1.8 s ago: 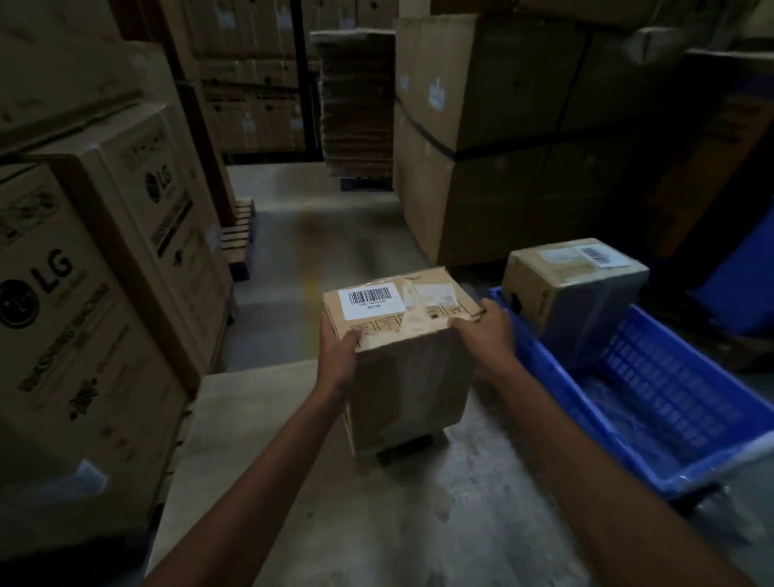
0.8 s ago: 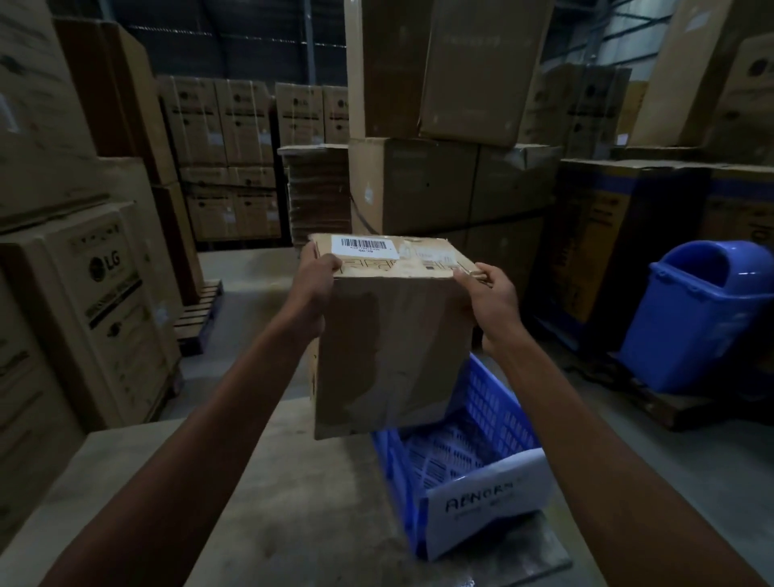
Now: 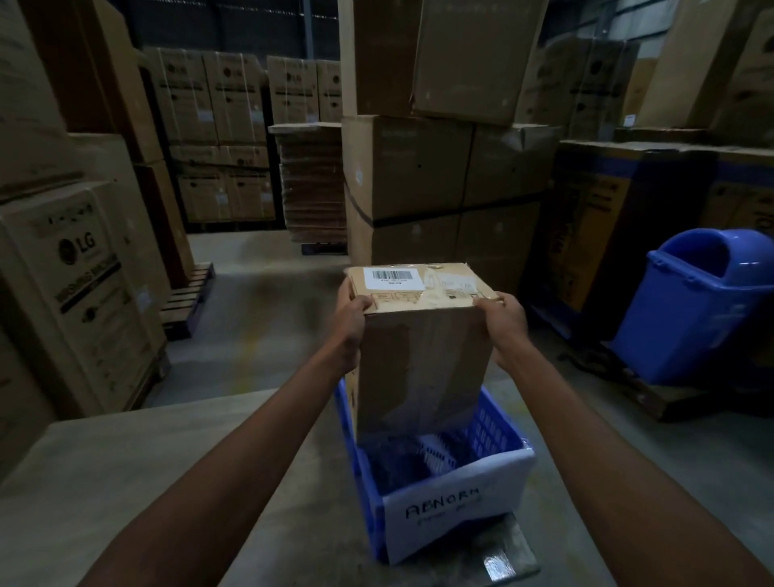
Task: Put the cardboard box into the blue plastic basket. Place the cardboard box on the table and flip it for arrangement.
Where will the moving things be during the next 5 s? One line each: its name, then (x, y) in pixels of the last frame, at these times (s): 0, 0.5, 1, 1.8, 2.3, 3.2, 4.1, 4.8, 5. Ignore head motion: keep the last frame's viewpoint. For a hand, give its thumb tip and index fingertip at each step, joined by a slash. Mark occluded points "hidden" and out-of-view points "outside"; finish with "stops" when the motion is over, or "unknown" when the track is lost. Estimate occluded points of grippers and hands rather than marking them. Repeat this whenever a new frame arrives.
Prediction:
cardboard box with barcode label: (420, 349) (418, 337) (405, 382) stops
left hand: (369, 304)/(363, 278) (368, 293)/(368, 273) (359, 363)/(355, 331) (410, 366)/(393, 346) (562, 387)/(561, 365) outside outside outside outside
right hand: (474, 298)/(486, 293) (463, 275)/(472, 275) (454, 350)/(457, 341) (457, 371)/(450, 343) (557, 433)/(596, 405) outside outside outside outside/(246, 582)

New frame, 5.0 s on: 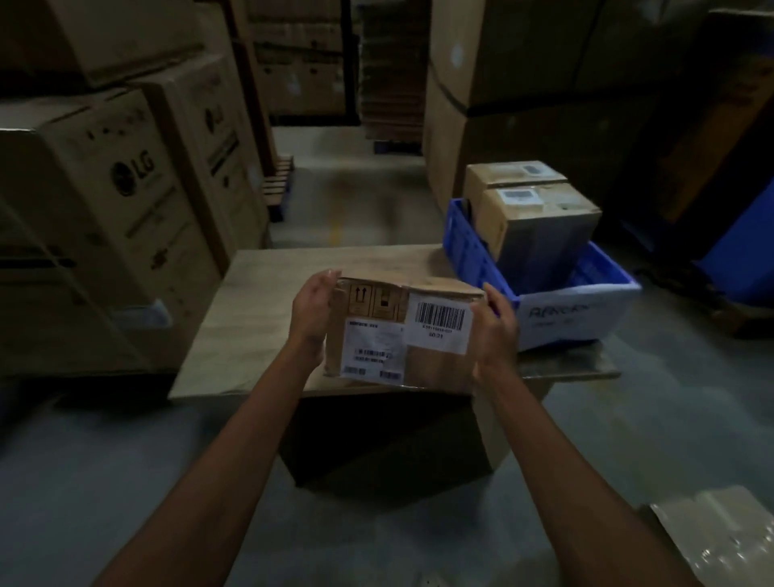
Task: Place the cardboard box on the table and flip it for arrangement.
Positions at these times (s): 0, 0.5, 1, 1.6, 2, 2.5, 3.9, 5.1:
taped Pico cardboard box with torn patches: (405, 334) (379, 314) (352, 299) (346, 282) (346, 284) (346, 288) (349, 301) (349, 304)
left hand: (333, 272)/(345, 277) (331, 313)/(326, 307) (308, 316)/(299, 302) (308, 283)/(306, 271) (328, 278)/(327, 266) (330, 273)/(327, 259) (337, 248)/(334, 239) (323, 227)/(300, 232)
right hand: (475, 300)/(483, 281) (430, 304)/(430, 298) (392, 299)/(396, 298) (364, 283)/(369, 279) (343, 285)/(344, 275) (340, 275)/(347, 260) (338, 247)/(344, 242) (357, 237)/(383, 230)

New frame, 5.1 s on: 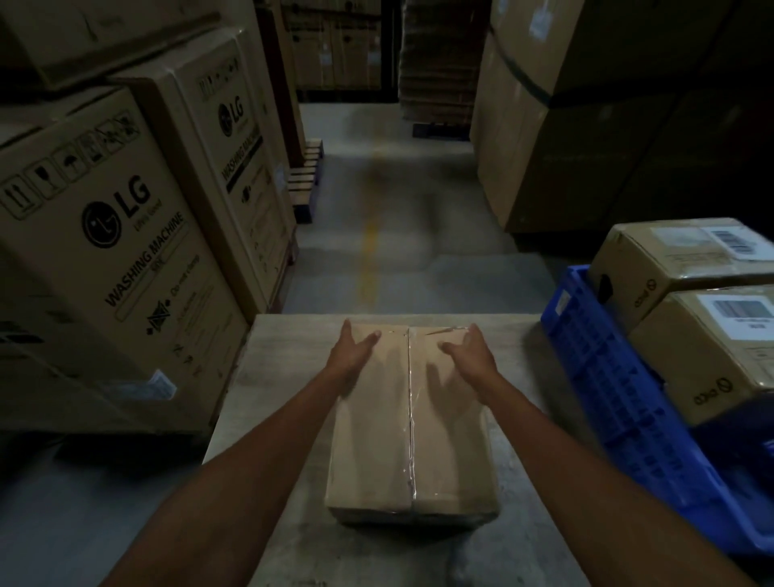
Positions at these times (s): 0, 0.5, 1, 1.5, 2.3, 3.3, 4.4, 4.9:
taped Pico cardboard box with torn patches: (412, 421) (411, 363) (403, 379) (401, 379) (404, 374) (408, 381) (404, 418) (404, 420)
left hand: (385, 330)/(347, 321) (335, 291)/(331, 288) (338, 357)/(332, 333) (394, 370)/(386, 337) (386, 324)/(384, 285) (322, 298)/(330, 313) (394, 461)/(390, 422) (391, 442)/(383, 399)
right hand: (437, 345)/(472, 325) (479, 292)/(497, 296) (463, 365)/(484, 344) (414, 367)/(411, 348) (407, 330)/(422, 296) (489, 305)/(489, 311) (400, 461)/(407, 422) (409, 434)/(415, 397)

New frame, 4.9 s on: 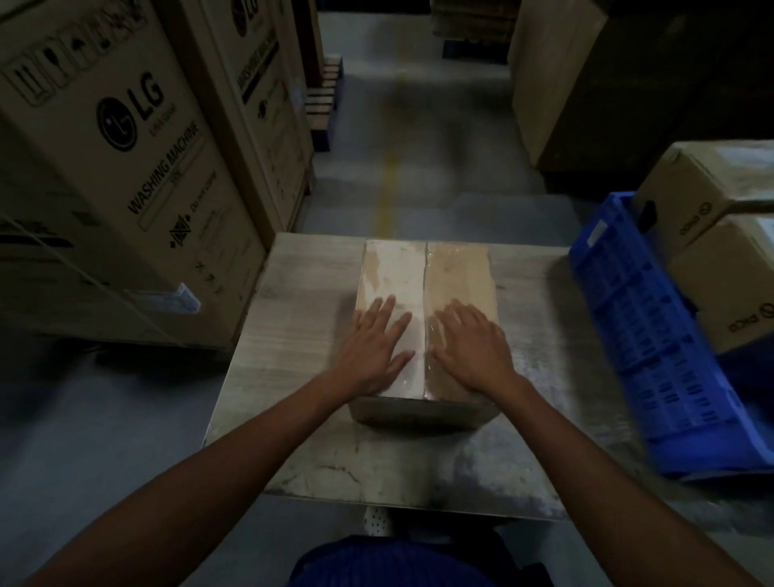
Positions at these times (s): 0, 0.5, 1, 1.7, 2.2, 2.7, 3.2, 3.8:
taped Pico cardboard box with torn patches: (426, 332) (426, 330) (426, 329) (426, 329) (424, 331) (419, 243) (408, 269) (407, 273)
left hand: (412, 349)/(406, 311) (417, 316)/(411, 286) (425, 312)/(419, 271) (426, 281)/(420, 242) (399, 234)/(370, 235) (373, 174)/(358, 167) (375, 254)/(372, 233) (401, 244)/(391, 211)
right hand: (431, 344)/(438, 311) (434, 327)/(442, 299) (435, 313)/(444, 286) (431, 299)/(440, 252) (459, 253)/(486, 237) (492, 194)/(498, 187) (455, 260)/(459, 248) (419, 242)/(421, 224)

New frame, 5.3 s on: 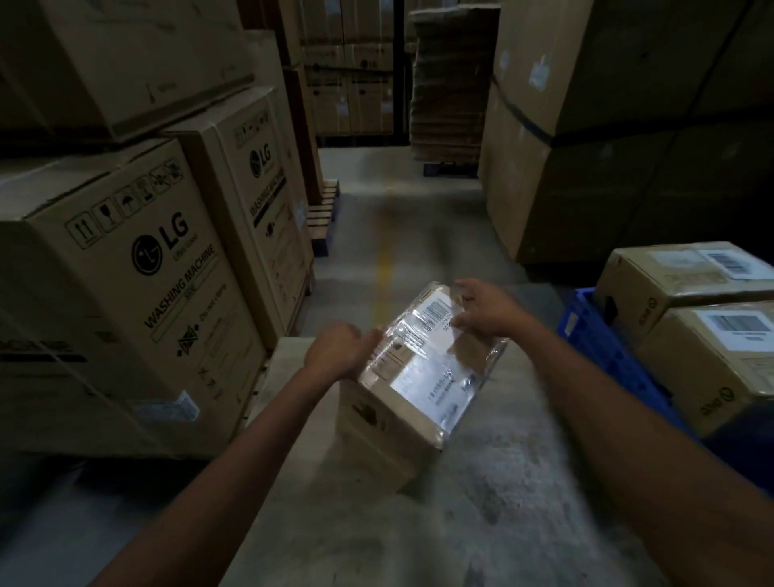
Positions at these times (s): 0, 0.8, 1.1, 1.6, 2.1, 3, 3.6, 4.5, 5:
taped Pico cardboard box with torn patches: (420, 381) (406, 386) (410, 366) (415, 407) (418, 409) (419, 409) (423, 407) (416, 398) (400, 387)
left hand: (379, 321)/(358, 354) (359, 287)/(394, 318) (370, 339)/(366, 340) (387, 431)/(376, 398) (421, 429)/(409, 381) (420, 366)/(404, 321) (419, 341)/(410, 313) (344, 301)/(380, 314) (341, 369)/(365, 370)
right hand: (451, 328)/(457, 286) (459, 269)/(442, 301) (454, 327)/(445, 338) (436, 444)/(440, 421) (427, 425)/(432, 384) (424, 369)/(431, 337) (420, 345)/(426, 319) (470, 305)/(446, 317) (460, 375)/(447, 374)

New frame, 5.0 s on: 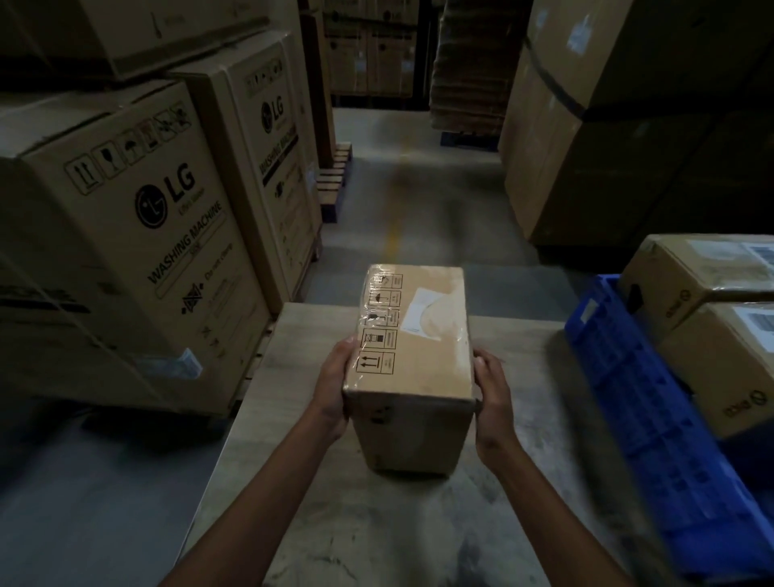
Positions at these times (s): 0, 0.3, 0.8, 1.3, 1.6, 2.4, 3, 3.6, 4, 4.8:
taped Pico cardboard box with torn patches: (411, 363) (418, 368) (414, 332) (416, 391) (416, 391) (416, 389) (419, 387) (416, 385) (431, 376) (440, 391)
left hand: (351, 340)/(376, 343) (357, 314)/(374, 337) (362, 292)/(395, 315) (356, 379)/(387, 390) (385, 370)/(374, 345) (416, 375)/(417, 337) (412, 334)/(406, 306) (414, 313)/(406, 285) (384, 319)/(358, 309) (369, 318)/(359, 325)
right hand: (477, 355)/(462, 354) (484, 320)/(475, 343) (480, 319)/(454, 332) (456, 390)/(444, 404) (469, 374)/(473, 360) (430, 373)/(430, 343) (425, 337)/(429, 312) (375, 362)/(395, 331) (405, 399)/(395, 349) (496, 338)/(562, 314)

